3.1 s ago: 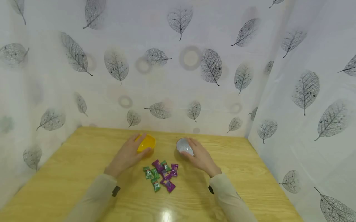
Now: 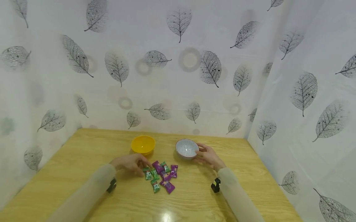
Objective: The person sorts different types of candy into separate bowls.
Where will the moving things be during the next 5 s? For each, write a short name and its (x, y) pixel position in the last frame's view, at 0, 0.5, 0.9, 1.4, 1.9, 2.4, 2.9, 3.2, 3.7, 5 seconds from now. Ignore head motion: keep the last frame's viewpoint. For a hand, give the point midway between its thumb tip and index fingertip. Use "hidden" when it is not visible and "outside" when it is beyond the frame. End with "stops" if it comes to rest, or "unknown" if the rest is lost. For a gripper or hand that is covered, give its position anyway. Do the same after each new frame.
green wrapped candy: (147, 174) (147, 176) (147, 177) (147, 177) (147, 176) (146, 173) (151, 165) (157, 163) (166, 155) (187, 152)
left hand: (147, 172) (146, 176) (145, 176) (144, 176) (144, 177) (144, 175) (149, 167) (154, 164) (164, 157) (181, 148)

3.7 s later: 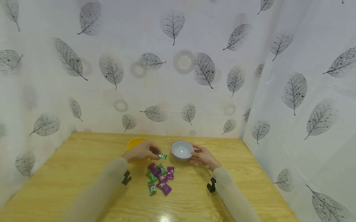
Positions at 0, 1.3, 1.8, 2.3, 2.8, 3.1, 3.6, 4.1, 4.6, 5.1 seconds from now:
green wrapped candy: (162, 156) (183, 153) stops
left hand: (160, 158) (177, 149) (173, 149) (165, 157) (157, 165) (153, 170) (150, 176) stops

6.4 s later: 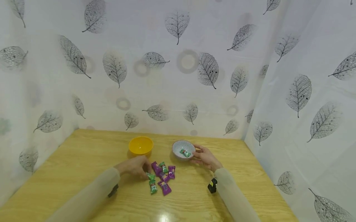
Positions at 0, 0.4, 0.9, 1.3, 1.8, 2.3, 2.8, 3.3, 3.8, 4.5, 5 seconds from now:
green wrapped candy: (151, 176) (154, 171) (160, 161) (166, 152) (174, 147) (182, 153) stops
left hand: (149, 177) (151, 173) (159, 162) (168, 153) (174, 147) (177, 147) (172, 147) (168, 153) (160, 168) (152, 181) (152, 186)

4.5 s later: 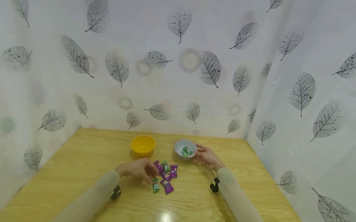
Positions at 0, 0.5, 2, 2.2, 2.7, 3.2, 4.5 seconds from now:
green wrapped candy: (156, 186) (155, 186) (156, 179) (158, 176) (166, 169) (172, 159) (182, 151)
left hand: (154, 180) (154, 184) (152, 179) (154, 178) (163, 171) (170, 161) (177, 150)

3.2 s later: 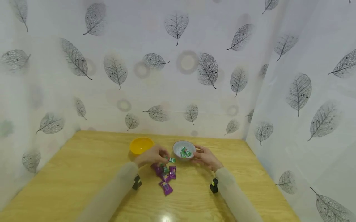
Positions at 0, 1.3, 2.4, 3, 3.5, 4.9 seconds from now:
green wrapped candy: (171, 160) (181, 152) stops
green wrapped candy: (165, 170) (165, 170) (165, 170) (164, 171) (165, 172) (170, 162)
left hand: (169, 162) (175, 151) (165, 165) (163, 171) (162, 172) (168, 163)

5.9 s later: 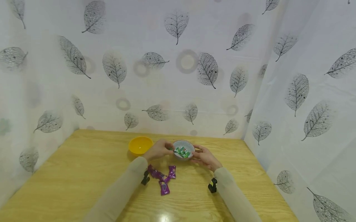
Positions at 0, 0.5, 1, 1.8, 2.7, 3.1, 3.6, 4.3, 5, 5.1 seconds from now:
left hand: (174, 153) (177, 149) (174, 149) (165, 148) (136, 139) (130, 139) (130, 141) stops
right hand: (192, 150) (192, 150) (192, 150) (197, 147) (187, 150) (180, 157) (176, 166) (172, 172) (171, 175) (172, 176)

